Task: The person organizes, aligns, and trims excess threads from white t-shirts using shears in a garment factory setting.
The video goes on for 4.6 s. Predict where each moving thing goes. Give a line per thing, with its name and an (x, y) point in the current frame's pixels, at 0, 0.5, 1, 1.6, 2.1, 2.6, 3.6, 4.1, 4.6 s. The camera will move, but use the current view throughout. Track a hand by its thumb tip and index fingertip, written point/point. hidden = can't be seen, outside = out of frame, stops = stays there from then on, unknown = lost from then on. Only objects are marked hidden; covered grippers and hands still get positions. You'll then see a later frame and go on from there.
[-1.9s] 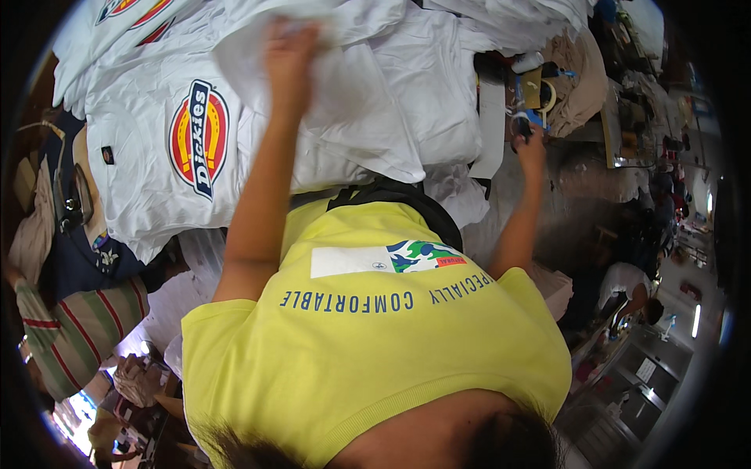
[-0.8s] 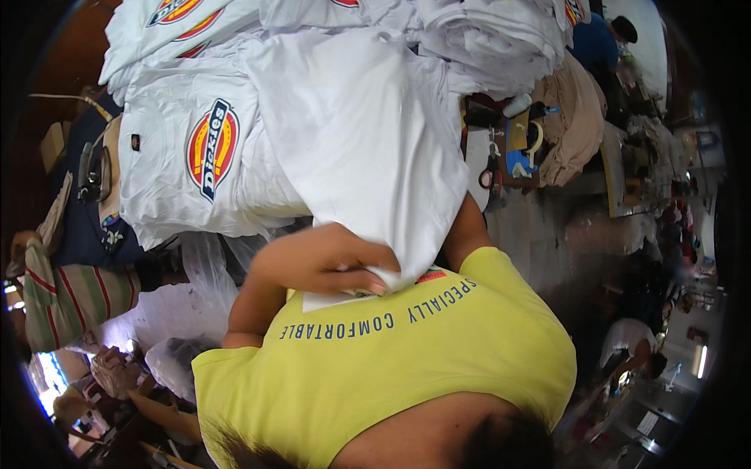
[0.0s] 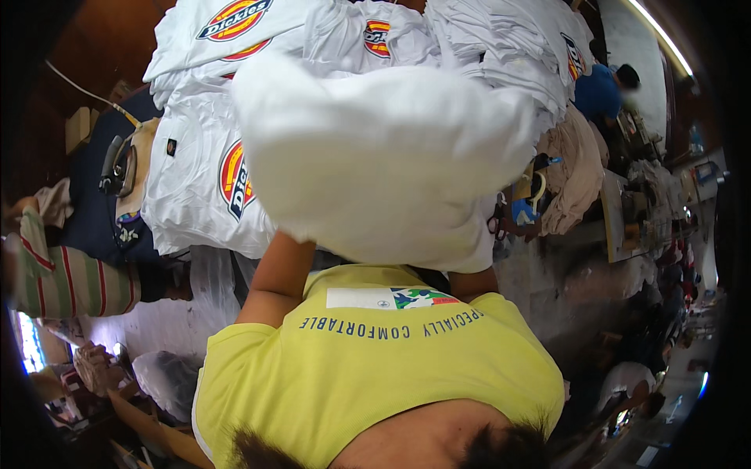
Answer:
white Dickies t-shirt: (381, 158) (393, 189) (385, 158) (384, 140) (359, 134) (346, 139) (340, 117) (349, 122) (346, 175)
left hand: (359, 149)/(366, 125) (349, 239)/(370, 234) (304, 161)/(315, 143) (256, 21)/(252, 10) (256, 195)/(261, 175) (210, 221)/(194, 213) (160, 105)/(164, 86) (180, 152)/(180, 139) (238, 232)/(231, 215)
right hand: (388, 158)/(380, 151) (390, 179)/(386, 175) (464, 141)/(446, 124) (491, 13)/(497, 5) (450, 192)/(454, 172) (484, 223)/(494, 211) (534, 77)/(534, 71) (547, 136)/(539, 130) (491, 234)/(493, 215)

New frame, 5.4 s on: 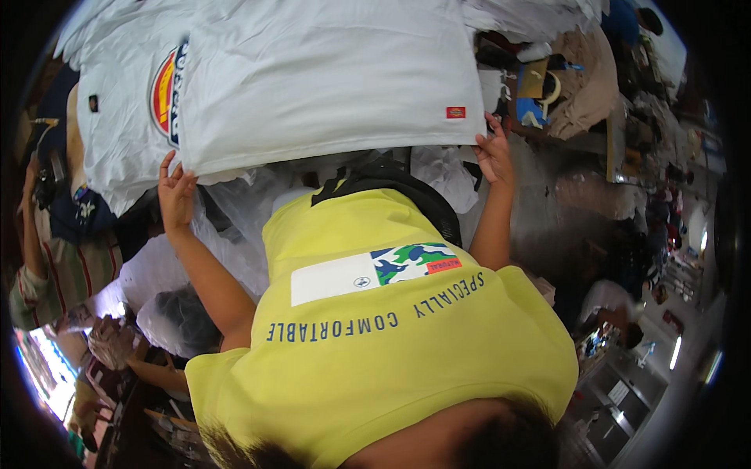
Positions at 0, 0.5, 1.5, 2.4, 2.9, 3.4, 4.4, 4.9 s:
white Dickies t-shirt: (329, 76) (338, 71) (321, 94) (318, 83) (334, 114) (324, 112) (307, 172) (321, 188)
left hand: (190, 171)/(175, 151) (183, 72)/(175, 62) (214, 199)/(207, 193) (191, 136)/(186, 117) (200, 194)/(198, 187) (226, 74)/(224, 74) (193, 232)/(215, 185) (187, 227)/(198, 190)
right hand: (482, 134)/(485, 114) (492, 64)/(477, 60) (440, 187)/(443, 184) (440, 101)/(444, 93) (466, 164)/(465, 154) (411, 49)/(405, 61) (470, 149)/(453, 142) (512, 181)/(477, 154)

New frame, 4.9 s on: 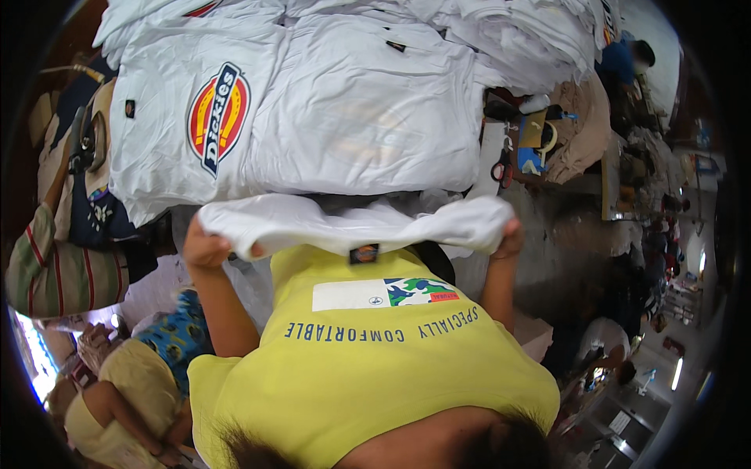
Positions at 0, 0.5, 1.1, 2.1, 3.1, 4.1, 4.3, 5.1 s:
white Dickies t-shirt: (352, 225) (373, 140) (365, 124) (367, 130) (353, 147) (398, 141) (403, 139) (357, 136)
left hand: (225, 248)/(237, 215) (200, 55)/(227, 44) (240, 120)/(243, 113) (247, 203)/(238, 200) (249, 119)/(240, 110) (402, 17)/(416, 42) (399, 15)/(416, 42) (286, 31)/(281, 30)
right hand: (512, 222)/(482, 200) (547, 96)/(518, 77) (472, 119)/(461, 122) (460, 201)/(467, 184) (458, 204)/(464, 201) (464, 204)/(469, 208) (463, 206)/(467, 210) (489, 101)/(476, 103)

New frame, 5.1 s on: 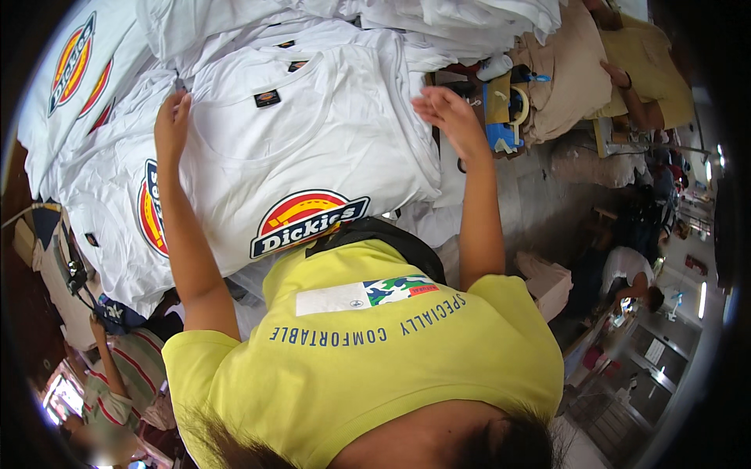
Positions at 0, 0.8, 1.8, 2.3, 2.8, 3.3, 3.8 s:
white Dickies t-shirt: (305, 170) (290, 168) (291, 167) (289, 164) (292, 184) (263, 200) (271, 199)
left hand: (187, 97)/(185, 93) (151, 118)/(179, 108) (182, 258)/(185, 247) (212, 273)/(206, 271) (226, 281)/(220, 275) (235, 281)/(233, 280) (275, 298)/(272, 293)
right hand: (435, 93)/(423, 95) (392, 22)/(362, 41) (453, 165)/(453, 162) (444, 189)/(448, 187) (433, 137)/(432, 130) (184, 75)/(199, 78) (277, 27)/(237, 52)

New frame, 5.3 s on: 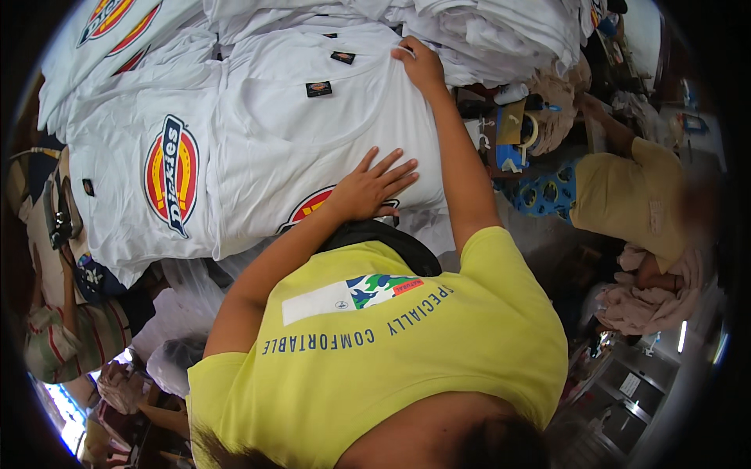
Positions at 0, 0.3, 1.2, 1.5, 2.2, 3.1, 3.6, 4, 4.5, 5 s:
white Dickies t-shirt: (323, 147) (327, 142) (332, 149) (332, 149) (362, 153) (344, 159) (329, 158) (325, 166) (330, 187) (323, 276)
left hand: (400, 212)/(417, 173) (395, 200)/(411, 165) (255, 48)/(234, 57) (264, 53)/(243, 62) (422, 60)/(402, 51) (228, 173)/(216, 167) (224, 249)/(217, 246) (193, 247)/(188, 239) (179, 237)/(174, 227) (135, 281)/(84, 223)
right hand: (395, 52)/(402, 49) (383, 48)/(391, 45) (396, 49)/(406, 51) (398, 52)/(407, 49) (438, 204)/(444, 199) (439, 209)/(440, 203) (452, 207)/(455, 205) (454, 219)/(459, 216) (457, 215)/(455, 207) (533, 188)/(530, 151)

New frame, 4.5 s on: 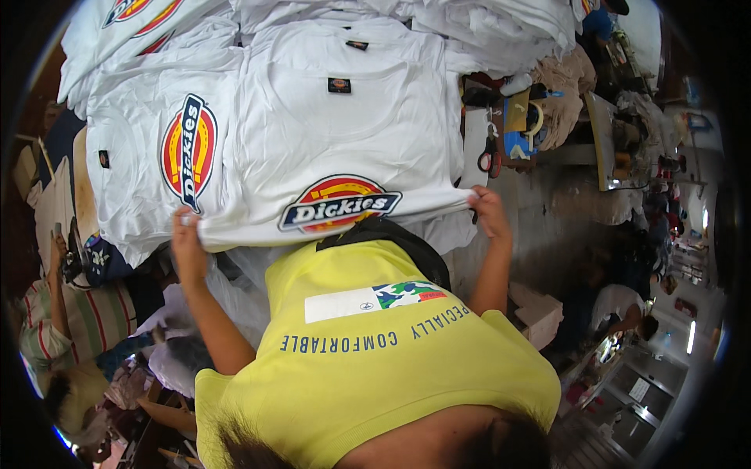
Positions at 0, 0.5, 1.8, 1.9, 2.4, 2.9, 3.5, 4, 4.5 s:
white Dickies t-shirt: (340, 164) (340, 178) outside outside stops
left hand: (188, 216)/(184, 207) (141, 232)/(97, 179) (191, 10)/outside (216, 37)/(217, 20) (306, 208)/(316, 198) (346, 259)/(369, 230) (386, 265)/(400, 240) (327, 221)/(345, 205) (246, 317)/(243, 312)
right hand: (466, 199)/(464, 192) (537, 153)/(531, 121) outside outside (420, 234)/(418, 231) (411, 295)/(412, 284) (396, 312)/(405, 293) (410, 315)/(412, 296) (387, 344)/(385, 335)

